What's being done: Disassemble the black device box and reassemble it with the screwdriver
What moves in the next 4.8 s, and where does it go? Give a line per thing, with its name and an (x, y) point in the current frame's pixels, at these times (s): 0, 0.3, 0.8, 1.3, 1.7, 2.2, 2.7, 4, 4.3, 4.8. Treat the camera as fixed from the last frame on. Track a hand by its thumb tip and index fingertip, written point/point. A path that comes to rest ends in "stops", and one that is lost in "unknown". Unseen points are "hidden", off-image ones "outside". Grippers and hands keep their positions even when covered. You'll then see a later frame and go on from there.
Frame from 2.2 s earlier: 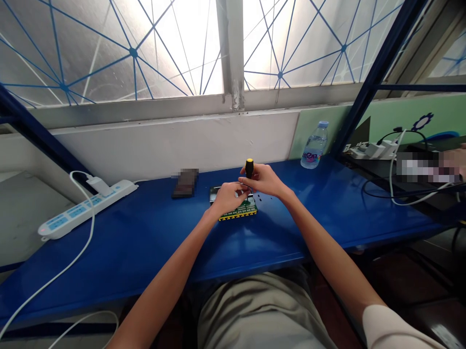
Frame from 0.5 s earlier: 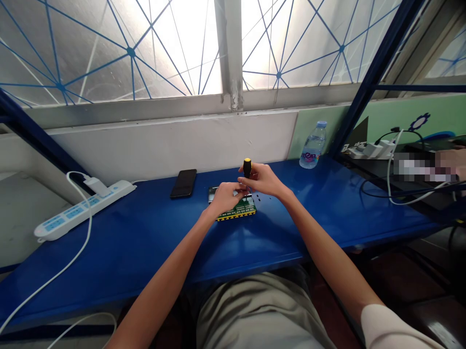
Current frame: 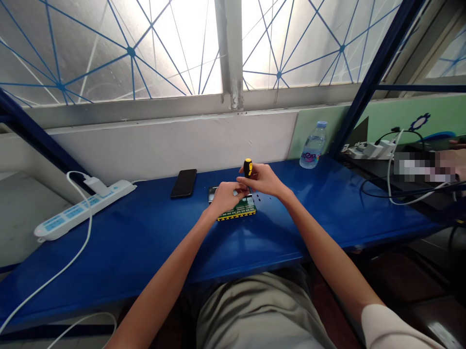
left hand: (247, 193)/(248, 193) (245, 191)/(241, 183) (221, 184)/(214, 170) (240, 185)/(243, 180) (246, 192)/(249, 190) stops

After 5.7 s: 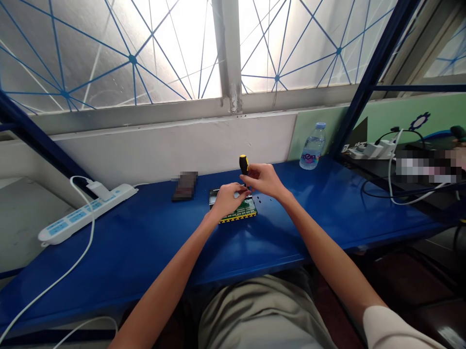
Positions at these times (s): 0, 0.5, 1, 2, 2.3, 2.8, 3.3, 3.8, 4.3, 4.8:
black and yellow screwdriver: (244, 169) (251, 161) (275, 146) (216, 175) (218, 179) stops
left hand: (250, 193)/(250, 194) (249, 197)/(249, 197) (270, 197)/(269, 198) (220, 194)/(221, 192) (223, 196)/(223, 196) (222, 198)/(222, 198) (220, 201)/(221, 202) stops
right hand: (243, 177)/(249, 181) (248, 169)/(253, 175) (269, 151)/(272, 159) (214, 184)/(220, 188) (216, 187)/(220, 190) stops

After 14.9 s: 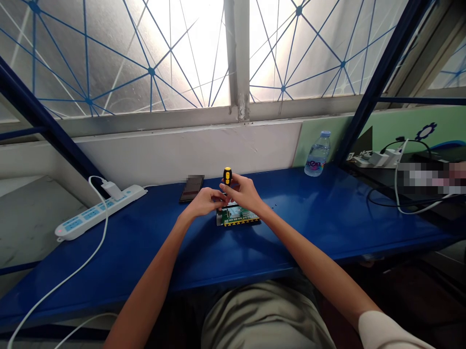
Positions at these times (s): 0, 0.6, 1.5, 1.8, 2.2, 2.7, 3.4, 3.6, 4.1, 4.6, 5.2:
black and yellow screwdriver: (227, 180) (227, 181) (225, 182) (226, 180) (228, 178) (268, 161) (279, 187) (278, 188) (273, 191) (270, 188) (270, 188)
left hand: (225, 205)/(227, 207) (227, 206)/(227, 207) (230, 207)/(227, 207) (228, 210)/(228, 208) (228, 208)/(227, 209) (230, 201)/(230, 203) (276, 200)/(275, 202) (276, 199)/(274, 198) (237, 202)/(232, 202) (244, 229)/(240, 208) (243, 220)/(239, 203)
right hand: (221, 186)/(224, 186) (221, 188)/(224, 188) (220, 189)/(224, 189) (221, 186)/(226, 189) (221, 184)/(227, 187) (261, 164)/(263, 165) (274, 190)/(273, 184) (274, 191)/(274, 185) (271, 191)/(272, 184) (269, 185)/(273, 183) (254, 206)/(258, 198)

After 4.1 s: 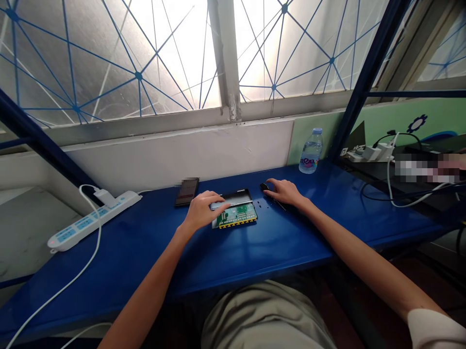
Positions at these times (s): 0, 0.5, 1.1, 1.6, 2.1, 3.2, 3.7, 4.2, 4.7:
green circuit board with yellow ports: (237, 215) (237, 215) (239, 210) (239, 204) (240, 195) (240, 195) (240, 196) (237, 193) (236, 190)
left hand: (231, 205)/(227, 204) (239, 231)/(236, 210) (239, 222)/(234, 205) (237, 214)/(235, 198) (230, 205)/(226, 185) (229, 198)/(227, 191) (226, 193)/(226, 208) (227, 193)/(226, 207) (228, 196)/(223, 187)
right hand: (266, 191)/(267, 183) (263, 186)/(268, 182) (249, 207)/(254, 199) (247, 213)/(249, 193) (251, 202)/(254, 184) (250, 200)/(251, 192) (256, 189)/(262, 202) (256, 191)/(256, 197) (255, 193)/(252, 194)

